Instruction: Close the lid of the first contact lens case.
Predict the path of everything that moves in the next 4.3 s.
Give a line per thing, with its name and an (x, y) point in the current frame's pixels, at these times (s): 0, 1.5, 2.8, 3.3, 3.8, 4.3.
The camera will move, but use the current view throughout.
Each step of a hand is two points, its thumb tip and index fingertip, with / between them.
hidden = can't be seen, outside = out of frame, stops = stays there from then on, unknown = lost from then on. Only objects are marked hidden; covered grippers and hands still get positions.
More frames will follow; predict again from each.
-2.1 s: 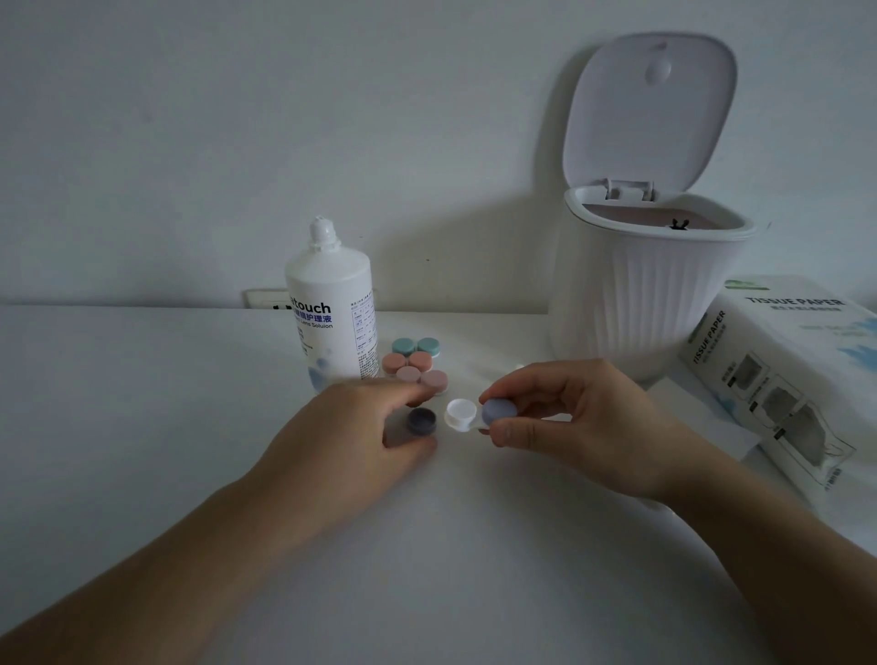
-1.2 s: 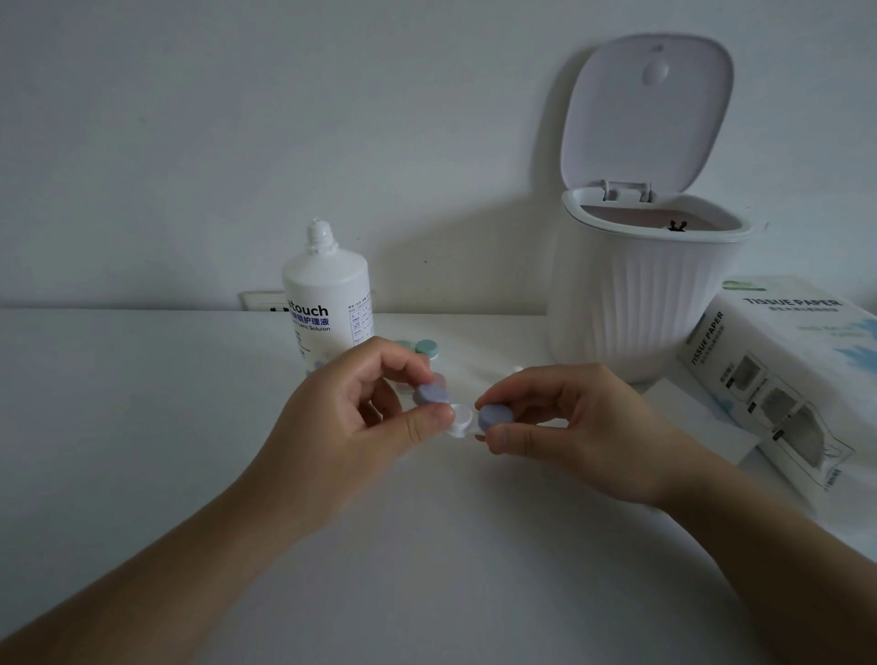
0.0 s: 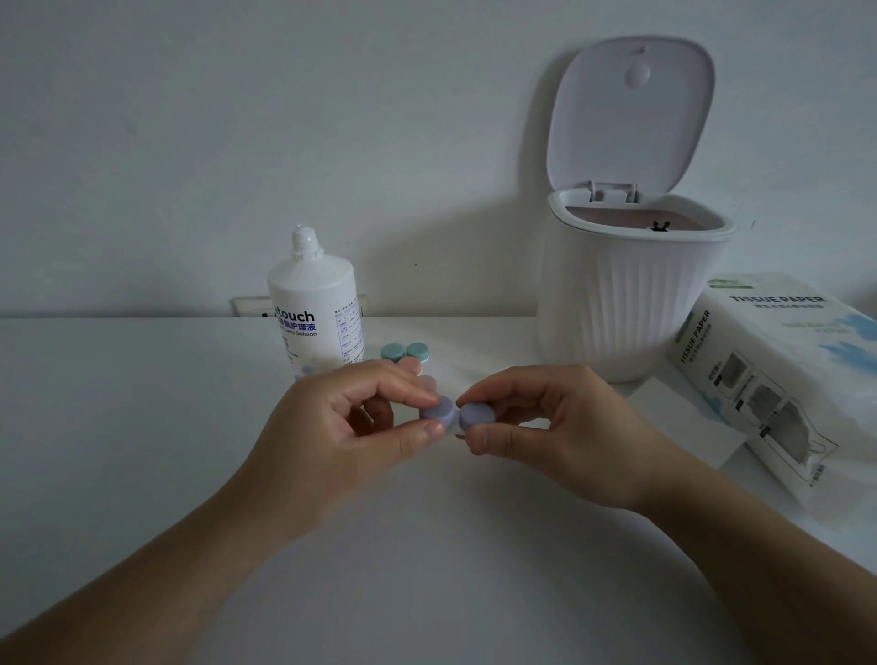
purple contact lens case: (458, 418) (455, 422) (446, 442) (447, 442) (397, 454) (234, 433)
purple lens case cap: (437, 410) (435, 418) (425, 438) (429, 441) (376, 450) (214, 439)
left hand: (442, 434)/(437, 414) (451, 445)/(435, 394) (441, 461)/(432, 446) (443, 468)/(442, 444) (394, 467)/(386, 444) (240, 442)/(219, 447)
right hand: (469, 434)/(458, 411) (463, 439)/(453, 410) (462, 460)/(450, 430) (463, 459)/(448, 430) (474, 441)/(465, 420) (470, 440)/(464, 430)

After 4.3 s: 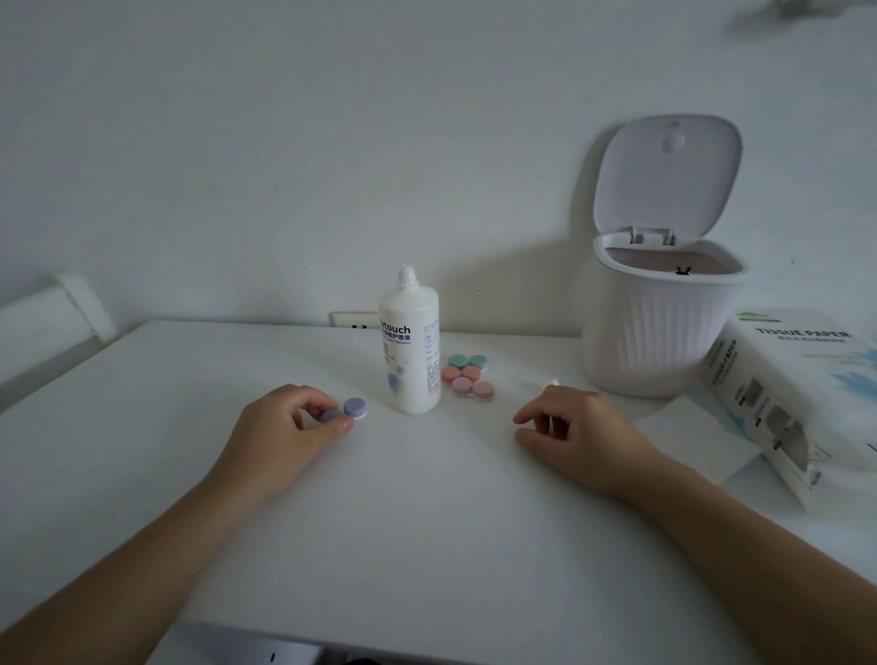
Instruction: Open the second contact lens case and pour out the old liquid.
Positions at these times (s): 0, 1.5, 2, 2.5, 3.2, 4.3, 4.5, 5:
white base of pink lens case: (473, 392) (529, 436) (524, 457) stops
pink lens case cap: (482, 388) (544, 431) (538, 450) stops
pink lens case cap: (462, 384) (514, 429) (511, 449) (507, 455) stops
left hand: (348, 420)/(334, 422) (522, 449)/(514, 407) (521, 470)/(519, 453) (519, 476)/(516, 460) stops
right hand: (520, 433)/(516, 425) (530, 437)/(541, 431) (532, 462)/(537, 451) (526, 470)/(535, 461) (529, 467)/(515, 438) (530, 469)/(519, 449) (534, 466)/(518, 452) (527, 468)/(519, 457)

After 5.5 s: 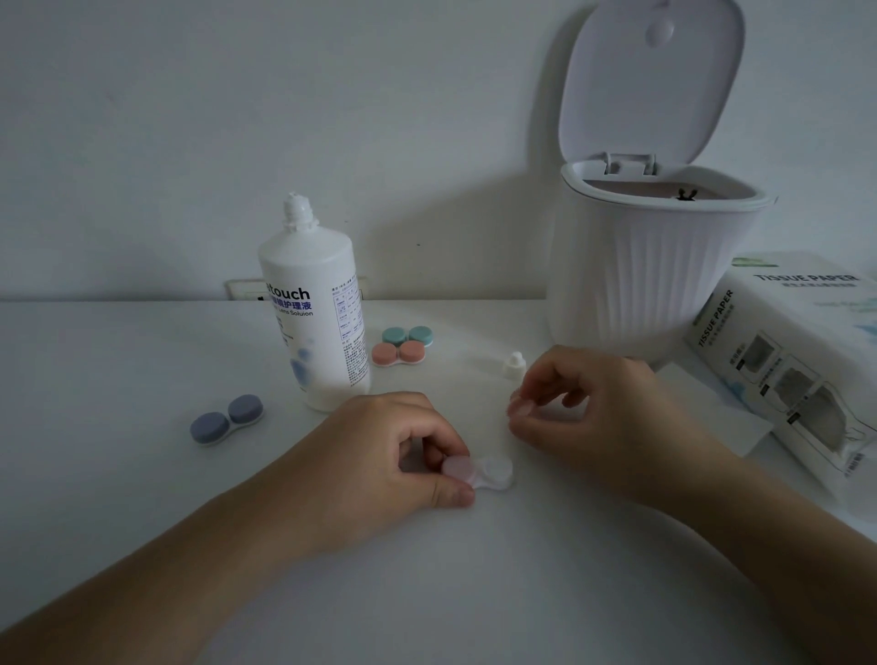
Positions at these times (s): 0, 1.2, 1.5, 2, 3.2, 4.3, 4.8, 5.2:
pink lens case cap: (458, 468) (458, 468) (456, 466) (461, 470) (461, 469) (461, 466) (439, 413) (433, 416)
left hand: (474, 501)/(470, 472) (471, 494)/(474, 471) (479, 493)/(470, 470) (465, 483)/(482, 457) (463, 485)/(483, 442) (492, 498)/(478, 465) (458, 425)/(453, 412) (438, 433)/(443, 410)
right hand: (517, 416)/(524, 406) (492, 486)/(495, 464) (490, 490)/(502, 469) stops

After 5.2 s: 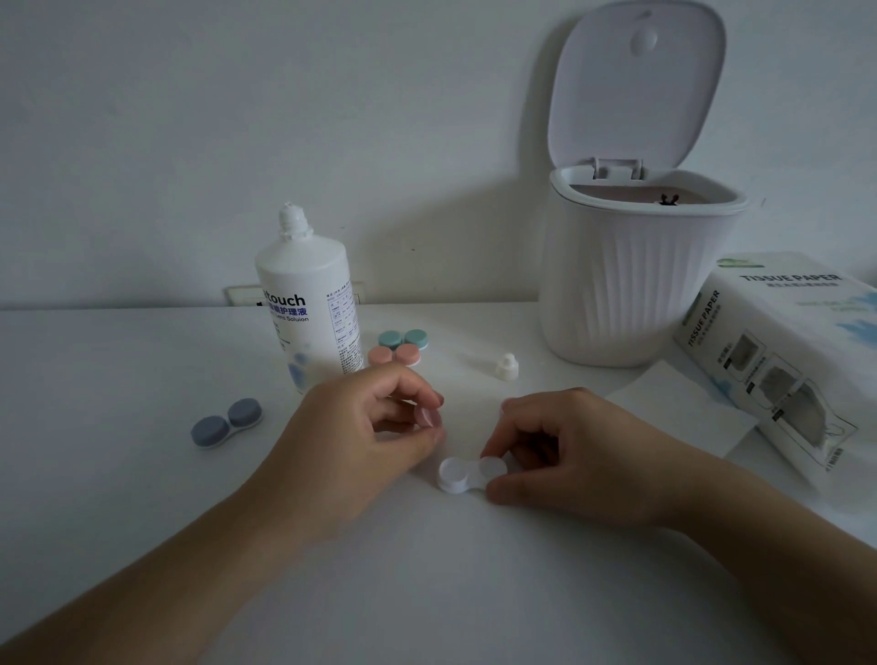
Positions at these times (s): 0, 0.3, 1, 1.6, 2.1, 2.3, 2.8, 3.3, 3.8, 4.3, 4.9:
white base of pink lens case: (473, 474) (473, 475) (475, 472) (474, 464) (460, 440) (456, 435) (467, 418) (531, 214) (601, 146) (614, 165) (622, 164)
folded white tissue: (680, 413) (680, 413) (680, 413) (680, 413) (680, 413) (650, 438) (646, 425) (673, 408) (687, 404) (683, 405) (697, 404)
left hand: (432, 433)/(436, 411) (438, 444)/(454, 411) (471, 505)/(470, 447) (468, 489)/(461, 466) (447, 456)/(441, 448) (444, 451)/(437, 447) (452, 430)/(451, 421) (529, 211)/(510, 220) (596, 151)/(590, 138) (621, 153)/(612, 171) (612, 130)/(603, 158)
right hand: (486, 490)/(492, 469) (489, 489)/(492, 470) (490, 485)/(487, 465) (491, 474)/(482, 441) (624, 382)/(636, 373) (617, 415)/(643, 402) (622, 405)/(629, 417) (631, 392)/(634, 399) (631, 392)/(632, 393) (628, 390)/(624, 385) (652, 391)/(622, 384)

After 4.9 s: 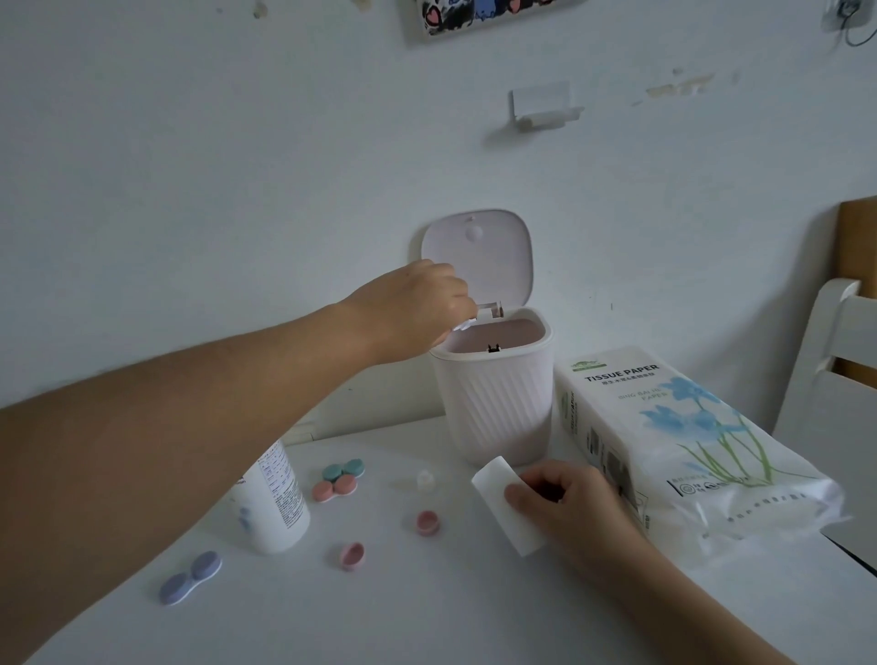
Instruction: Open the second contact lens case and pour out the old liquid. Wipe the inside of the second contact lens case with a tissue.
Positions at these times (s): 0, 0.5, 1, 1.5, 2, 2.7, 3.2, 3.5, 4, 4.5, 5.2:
white base of pink lens case: (463, 325) (472, 315) (466, 319) (427, 324) (385, 485) (370, 492) (379, 503) (380, 508) (371, 504) (378, 511) (388, 517)
folded white tissue: (508, 506) (510, 508) (510, 508) (511, 498) (445, 473) (361, 503) (373, 522) (379, 524) (371, 531) (367, 516) (375, 494)
left hand: (448, 308)/(452, 322) (438, 298)/(453, 309) (444, 304)/(449, 315) (421, 337)/(417, 328) (368, 506)/(374, 472) (376, 510)/(370, 481) (381, 517)/(381, 491) (386, 526)/(375, 509) (379, 517)/(373, 484) (383, 526)/(377, 497) (377, 519)/(385, 486)
right hand: (513, 491)/(502, 485) (513, 492)/(500, 485) (509, 492)/(501, 486) (513, 481)/(512, 492) (474, 454)/(475, 468) (397, 485)/(389, 490) (400, 502)/(389, 505) (400, 501)/(396, 514) (391, 506)/(392, 524) (397, 499)/(388, 501) (404, 469)/(401, 475)

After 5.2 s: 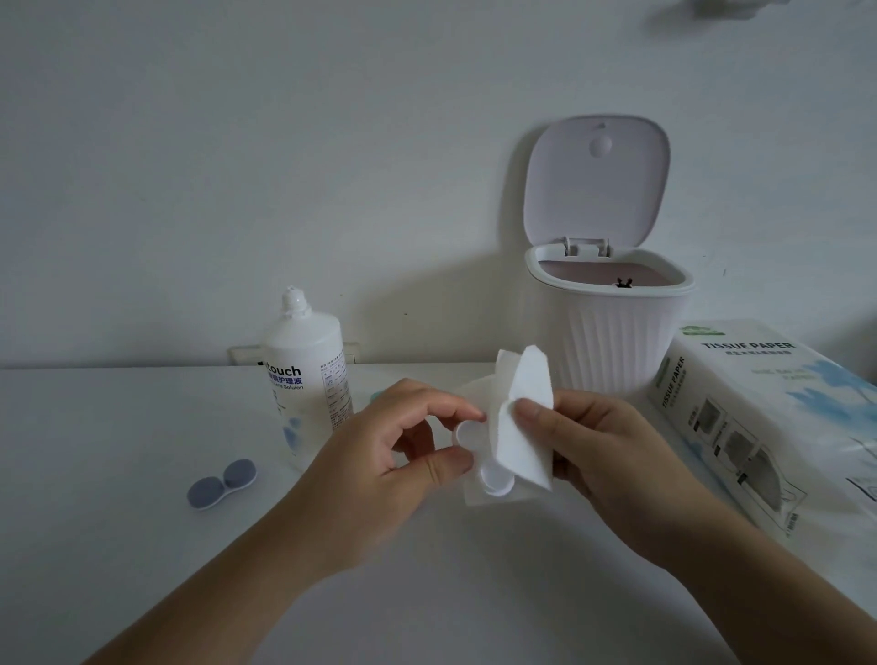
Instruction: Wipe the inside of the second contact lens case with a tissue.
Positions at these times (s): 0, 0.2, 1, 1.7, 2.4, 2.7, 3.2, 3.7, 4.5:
white base of pink lens case: (484, 458) (482, 456) (476, 448) (472, 460) (469, 460) (465, 452) (467, 427) (466, 422) (486, 449)
folded white tissue: (518, 425) (491, 476) (510, 441) (509, 460) (507, 463) (502, 442) (555, 395) (594, 463) (586, 533)
left hand: (468, 459)/(484, 421) (477, 473)/(495, 449) (482, 473)/(495, 423) (496, 486)/(475, 456) (493, 486)/(469, 457) (485, 478)/(474, 445) (460, 453)/(462, 413) (466, 452)/(455, 423) (486, 477)/(480, 442)
right hand: (513, 405)/(492, 413) (487, 455)/(463, 462) (503, 423)/(473, 428) (496, 434)/(473, 447) (491, 434)/(475, 451) (516, 420)/(490, 419) (562, 388)/(543, 377) (593, 435)/(578, 444) (499, 467)/(483, 437)

